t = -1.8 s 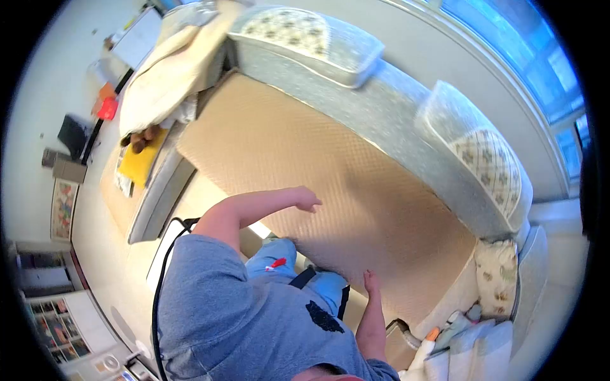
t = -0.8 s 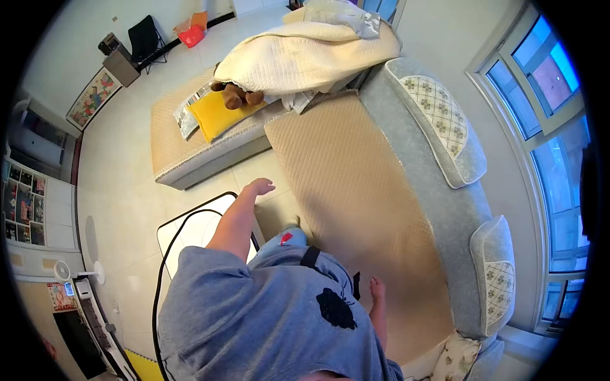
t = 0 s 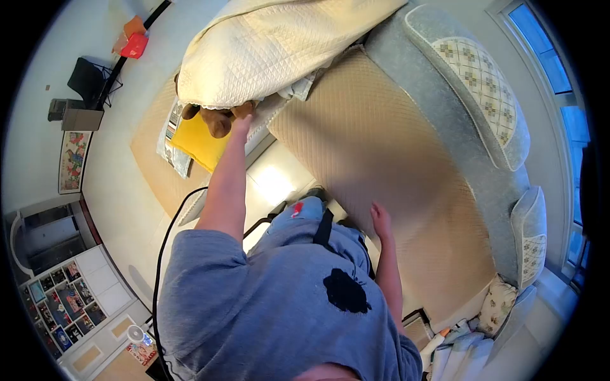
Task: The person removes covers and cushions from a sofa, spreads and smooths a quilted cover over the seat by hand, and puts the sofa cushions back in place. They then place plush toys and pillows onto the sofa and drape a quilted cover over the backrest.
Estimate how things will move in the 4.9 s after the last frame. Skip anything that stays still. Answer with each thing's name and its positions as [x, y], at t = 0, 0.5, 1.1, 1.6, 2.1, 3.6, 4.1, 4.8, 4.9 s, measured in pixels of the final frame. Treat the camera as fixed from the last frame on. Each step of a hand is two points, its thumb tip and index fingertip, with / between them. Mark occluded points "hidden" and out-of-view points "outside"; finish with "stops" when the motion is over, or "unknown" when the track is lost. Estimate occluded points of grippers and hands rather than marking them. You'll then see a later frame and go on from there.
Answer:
cream quilted cover: [276, 48] [279, 39] [359, 50] [367, 64] [381, 0] [356, 24] stops
left hand: [252, 116]/[247, 120] [221, 57]/[220, 58] [370, 137]/[374, 129] [351, 161]/[355, 140] outside [428, 271]/[427, 265] [441, 296]/[439, 292] [454, 316]/[451, 314] [458, 321]/[456, 320]
right hand: [372, 210]/[373, 204] [374, 227]/[377, 223] [406, 129]/[395, 119] [365, 139]/[367, 131] [397, 154]/[403, 142] [365, 319]/[364, 318] [375, 337]/[375, 336] [396, 361]/[396, 358] [399, 364]/[398, 361]

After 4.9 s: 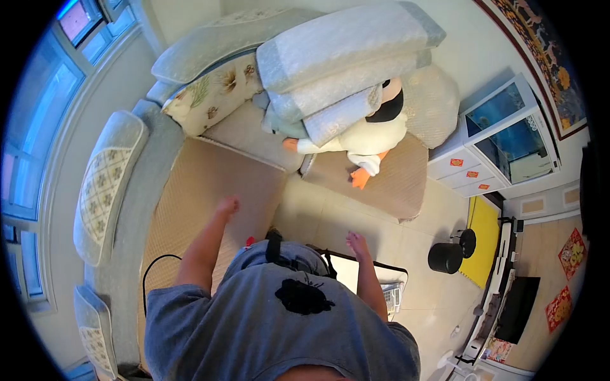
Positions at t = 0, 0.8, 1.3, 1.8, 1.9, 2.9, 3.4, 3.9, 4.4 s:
long white and blue-grey sofa cushion: [345, 43] [345, 43] [353, 50] [324, 44] [316, 40] [196, 235] [211, 235] [210, 234] [201, 235]
left hand: [237, 195]/[238, 199] [262, 90]/[252, 97] [261, 73]/[261, 83] [240, 65]/[239, 73] [226, 74]/[224, 79] [188, 324]/[190, 327] [221, 278]/[227, 291] [207, 307]/[208, 320] [186, 312]/[196, 317]
right hand: [348, 233]/[347, 230] [437, 55]/[436, 55] [447, 32]/[446, 35] [440, 11]/[440, 12] [439, 9]/[438, 10] [247, 135]/[244, 132] [234, 156]/[239, 149] [230, 148]/[239, 152] [227, 143]/[232, 148]

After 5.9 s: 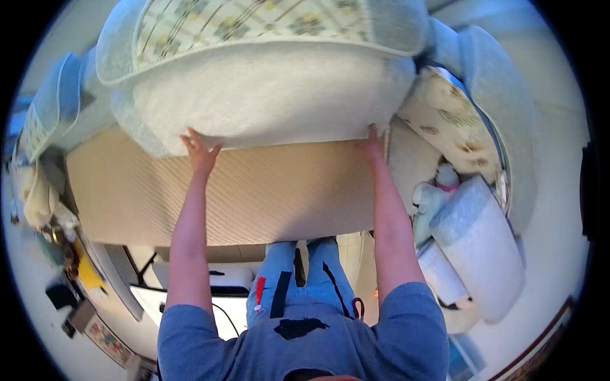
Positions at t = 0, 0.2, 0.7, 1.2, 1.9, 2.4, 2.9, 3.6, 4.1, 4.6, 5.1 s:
long white and blue-grey sofa cushion: [267, 100] [271, 98] [274, 85] stops
long white and blue-grey sofa cushion: [479, 248] [479, 248] [479, 248] [478, 250] [488, 250] [487, 252] [491, 240] [452, 232] [216, 312] [132, 298] [104, 284]
left hand: [221, 145]/[189, 130] [216, 157]/[200, 141] [302, 205]/[298, 187] [355, 231]/[347, 212] [460, 217]/[442, 213] [463, 217]/[449, 214] [476, 216]/[466, 204] outside/[409, 371] outside outside [114, 374]/[110, 369]
right hand: [353, 142]/[380, 127] [370, 181]/[377, 169] [425, 262]/[425, 260] [475, 285]/[467, 277] [491, 299]/[488, 287] [504, 324]/[500, 321] [512, 317]/[507, 312] [504, 291]/[499, 278] [479, 229]/[464, 209] [306, 178]/[285, 167] [185, 154]/[183, 150]

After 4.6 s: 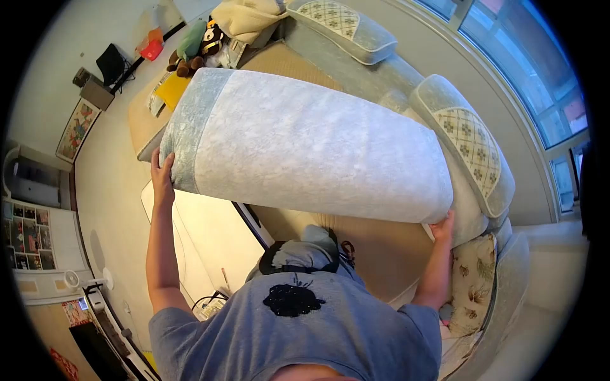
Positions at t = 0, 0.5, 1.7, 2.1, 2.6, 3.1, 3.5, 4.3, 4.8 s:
long white and blue-grey sofa cushion: [310, 145] [266, 90] [260, 28] [263, 35] [261, 14] [289, 38] [292, 40] [302, 47] [299, 36]
left hand: [172, 155]/[167, 144] [159, 114]/[154, 112] [208, 31]/[209, 30] [209, 31]/[211, 31] [203, 19]/[204, 20] [249, 53]/[248, 51] [260, 50]/[259, 47] [274, 43]/[269, 50] [267, 38]/[267, 43]
right hand: [449, 209]/[440, 203] [414, 159]/[407, 156] [372, 131]/[366, 136] [353, 152]/[348, 156] [362, 127]/[363, 127] [328, 112]/[335, 123] [334, 109]/[343, 120] [357, 128]/[350, 141] [355, 125]/[353, 132]

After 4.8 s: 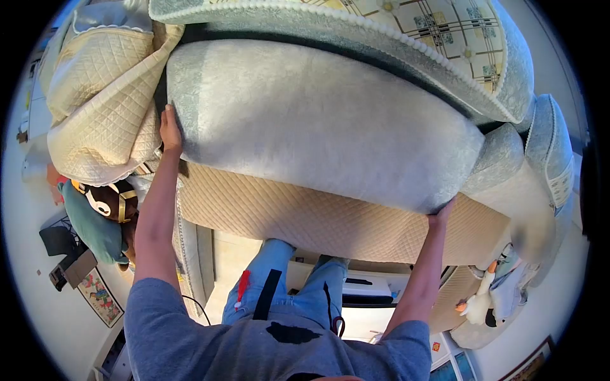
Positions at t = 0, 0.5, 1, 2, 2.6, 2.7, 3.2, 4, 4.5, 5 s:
cream quilted cover: [103, 100] [103, 100] [103, 100] [103, 100] [91, 88] [86, 95] [110, 108] [112, 129] [173, 139] [219, 164]
long white and blue-grey sofa cushion: [319, 124] [326, 105] [335, 103] [252, 213] stops
left hand: [167, 106]/[172, 103] [188, 84]/[173, 83] [215, 118]/[224, 126] [164, 127]/[148, 116] [98, 137]/[97, 128] [107, 145]/[104, 134] [168, 194]/[150, 176] [229, 277]/[218, 250] [288, 291]/[301, 283] [151, 189]/[154, 177]
right hand: [457, 194]/[445, 185] [452, 178]/[443, 171] [432, 173]/[425, 171] [350, 218]/[352, 206] [359, 261]/[366, 250] [355, 257]/[362, 246] [315, 250]/[319, 233] [326, 247]/[314, 230] [337, 298]/[306, 273] [425, 325]/[410, 307]

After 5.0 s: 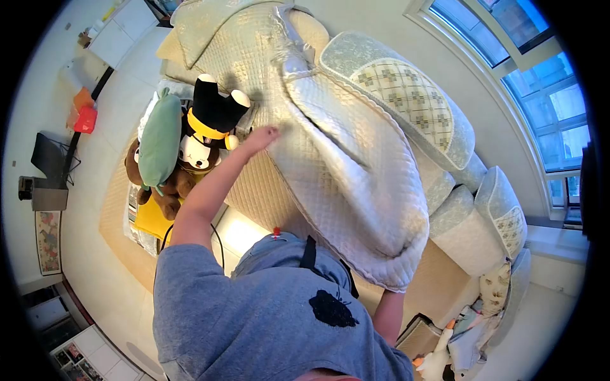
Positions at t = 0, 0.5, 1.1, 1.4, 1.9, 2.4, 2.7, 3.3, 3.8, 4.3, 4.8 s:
cream quilted cover: [329, 143] [312, 132] [318, 117] [313, 111] [306, 116] [288, 128] [297, 116] [278, 131] [360, 164] [391, 148] [408, 139]
left hand: [279, 137]/[276, 134] [293, 89]/[272, 81] [336, 180]/[336, 178] [304, 175]/[312, 172] [278, 153]/[289, 154] [278, 171]/[272, 162] [311, 175]/[306, 163] [195, 162]/[196, 160] [202, 122]/[219, 113] unknown
right hand: [416, 247]/[405, 237] [403, 263]/[392, 253] [415, 248]/[404, 238] [404, 235]/[392, 227] [405, 243]/[393, 234] [391, 247]/[383, 241] [395, 245]/[392, 236] [349, 252]/[346, 248] [452, 236]/[454, 224] unknown

